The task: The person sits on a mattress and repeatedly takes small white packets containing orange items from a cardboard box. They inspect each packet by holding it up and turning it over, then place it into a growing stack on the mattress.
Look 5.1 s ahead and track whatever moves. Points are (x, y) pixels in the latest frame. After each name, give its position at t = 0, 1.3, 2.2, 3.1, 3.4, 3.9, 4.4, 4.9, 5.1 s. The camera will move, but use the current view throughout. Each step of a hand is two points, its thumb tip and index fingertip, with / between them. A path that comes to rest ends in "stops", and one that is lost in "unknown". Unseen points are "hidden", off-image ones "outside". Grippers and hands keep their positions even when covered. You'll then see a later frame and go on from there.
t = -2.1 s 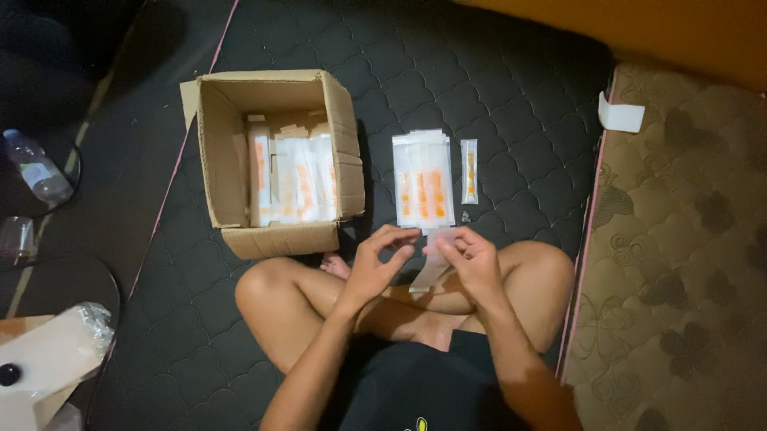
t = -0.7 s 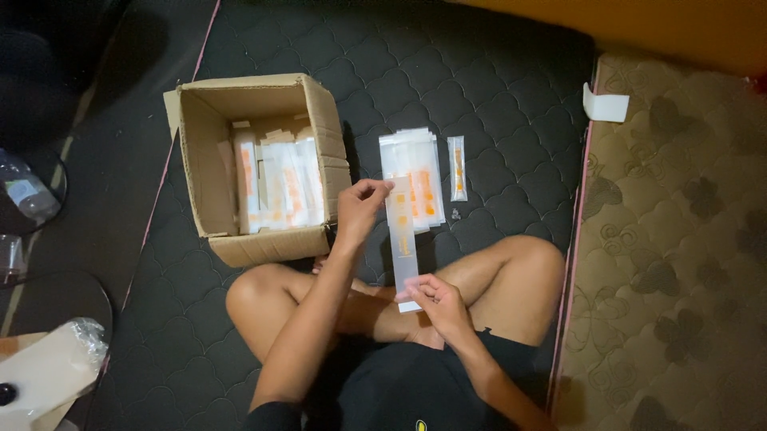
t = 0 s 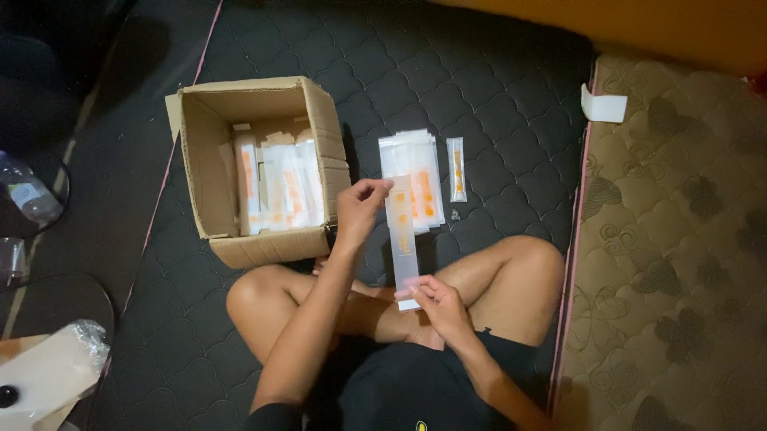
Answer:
translucent packet with orange print: (403, 243) (421, 276) (410, 250) (401, 243) (401, 242) (409, 237) (416, 199) (419, 183) (415, 183)
left hand: (390, 183)/(391, 185) (407, 286)/(407, 280) (403, 191)/(397, 199) (396, 184)/(392, 190) (397, 184)/(393, 189) (404, 186)/(399, 185) (405, 155)/(404, 153) (407, 148)/(406, 144) (406, 148)/(405, 144)
right hand: (411, 289)/(403, 281) (427, 253)/(419, 262) (415, 269)/(406, 264) (414, 301)/(404, 298) (414, 301)/(404, 297) (423, 289)/(414, 285) (425, 245)/(419, 240) (422, 222)/(417, 217) (421, 225)/(416, 222)

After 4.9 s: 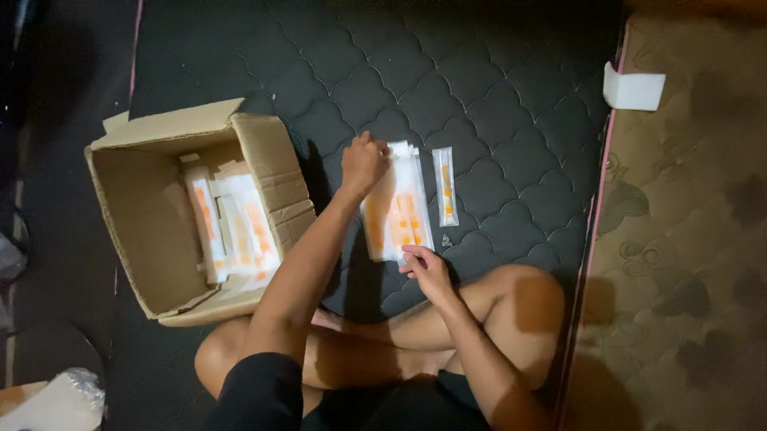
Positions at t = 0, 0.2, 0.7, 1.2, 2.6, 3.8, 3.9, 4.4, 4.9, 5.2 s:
translucent packet with orange print: hidden hidden hidden hidden (283, 290) (341, 307) (343, 303) (350, 291) stops
left hand: (385, 163)/(384, 158) (385, 163)/(383, 157) (372, 166)/(369, 155) (183, 212)/(184, 211) (237, 277)/(244, 274) (282, 302)/(284, 312) (286, 301)/(287, 310) (297, 298)/(296, 304) (299, 294)/(296, 308) (296, 294)/(294, 310)
right hand: (406, 257)/(401, 249) (405, 260)/(401, 253) (386, 258)/(384, 252) (209, 263)/(201, 256) (320, 290)/(316, 288) (397, 310)/(395, 296) (405, 302)/(405, 291) (415, 281)/(414, 268) (415, 277)/(414, 269) (409, 284)/(411, 270)

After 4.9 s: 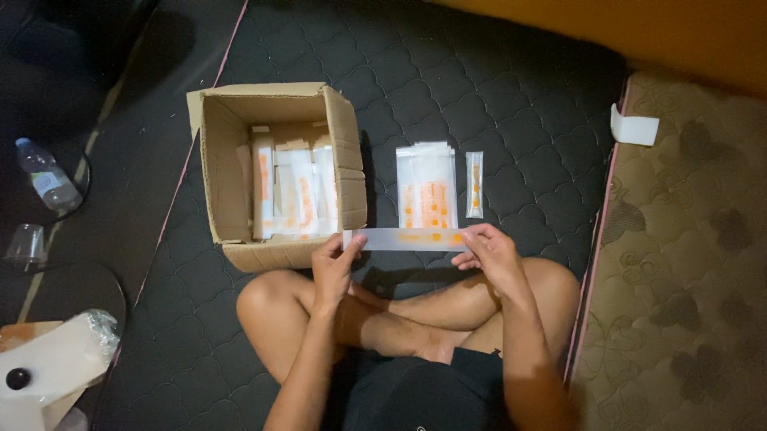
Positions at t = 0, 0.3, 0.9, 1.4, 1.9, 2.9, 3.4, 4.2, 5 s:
translucent packet with orange print: (407, 239) (405, 239) (429, 255) (424, 263) (424, 272) (418, 264) (418, 264) (436, 248) (432, 255)
left hand: (364, 237)/(359, 250) (361, 237)/(357, 251) (389, 281)/(389, 273) (426, 255)/(424, 248) (421, 230)/(420, 227) (413, 203)/(414, 207) (413, 204)/(414, 206) (374, 238)/(374, 235) (369, 255)/(372, 256)
right hand: (466, 235)/(463, 232) (461, 238)/(462, 230) (462, 239)/(466, 229) (426, 257)/(425, 248) (424, 268)/(422, 263) (420, 305)/(415, 299) (420, 306)/(414, 300) (486, 257)/(488, 254) (437, 249)/(439, 246)

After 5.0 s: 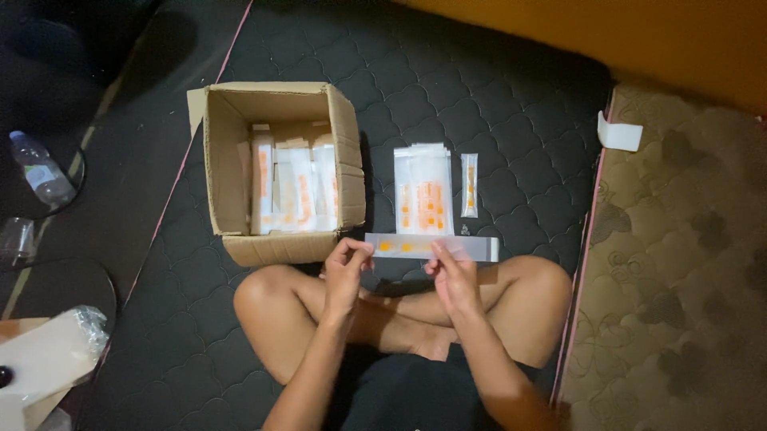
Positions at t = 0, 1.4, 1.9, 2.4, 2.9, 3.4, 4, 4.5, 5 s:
translucent packet with orange print: (430, 248) (415, 242) (435, 249) (418, 285) (408, 261) (408, 243) (411, 242) (415, 241) (413, 249)
left hand: (368, 248)/(371, 249) (353, 246)/(355, 245) (377, 274)/(378, 270) (420, 252)/(419, 249) (405, 208)/(404, 210) (401, 188)/(405, 189) (406, 187)/(410, 188) (411, 186)/(414, 191) (405, 204)/(406, 203)
right hand: (434, 242)/(436, 239) (456, 240)/(461, 236) (469, 232)/(473, 227) (415, 262)/(416, 253) (411, 285)/(409, 276) (417, 303)/(415, 295) (415, 305)/(417, 291) (419, 302)/(417, 292) (425, 306)/(421, 299)

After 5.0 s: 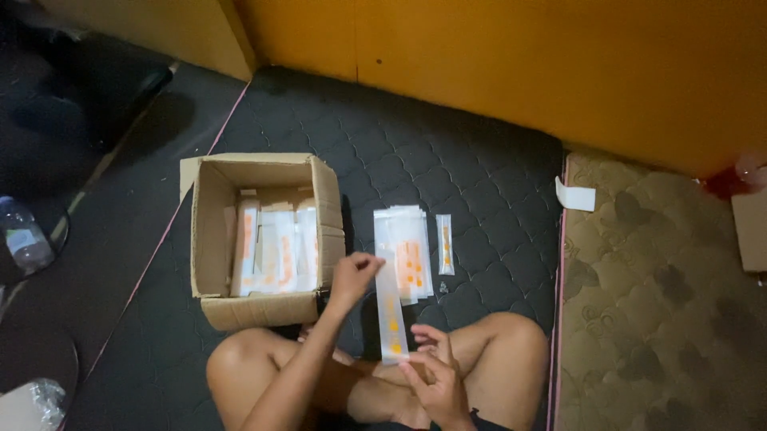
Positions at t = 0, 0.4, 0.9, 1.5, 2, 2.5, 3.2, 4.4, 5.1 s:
translucent packet with orange print: (389, 306) (406, 329) (401, 323) (392, 309) (392, 308) (393, 308) (393, 307) (415, 318) (398, 300)
left hand: (382, 262)/(384, 261) (391, 332)/(394, 336) (407, 286)/(409, 288) (387, 247)/(390, 251) (388, 248)/(392, 251) (391, 247)/(393, 250) (391, 248)/(394, 250) (359, 315)/(360, 314) (340, 304)/(340, 304)
right hand: (402, 365)/(398, 357) (419, 330)/(415, 323) (416, 305)/(409, 296) (403, 359)/(396, 354) (402, 360)/(395, 353) (402, 361)/(395, 352) (402, 359)/(394, 353) (388, 313)/(390, 311) (439, 300)/(438, 298)

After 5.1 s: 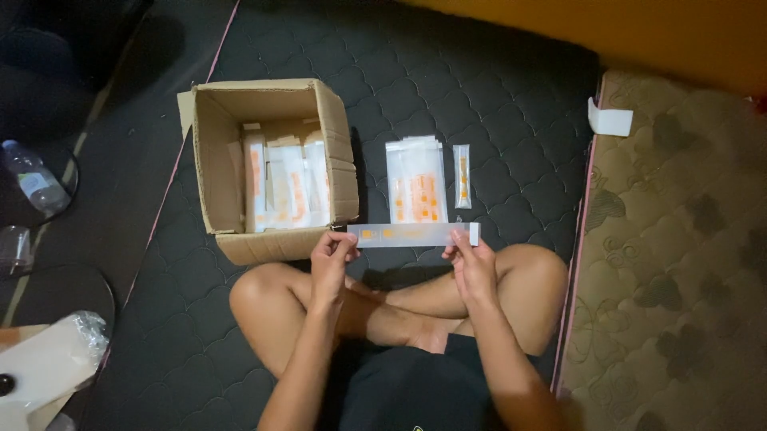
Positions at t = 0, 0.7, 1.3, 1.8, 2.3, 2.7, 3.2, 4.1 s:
translucent packet with orange print: (413, 235) (414, 233) (413, 232) (437, 246) (418, 266) (406, 248) stops
left hand: (353, 239)/(353, 239) (355, 237)/(354, 238) (355, 236)/(353, 237) (407, 296)/(408, 277) (420, 217)/(420, 226) (407, 193)/(406, 203) stops
right hand: (456, 233)/(454, 232) (456, 232)/(455, 231) (455, 230)/(455, 230) (455, 211)/(454, 214) (414, 242)/(412, 240) (409, 295)/(403, 290) stops

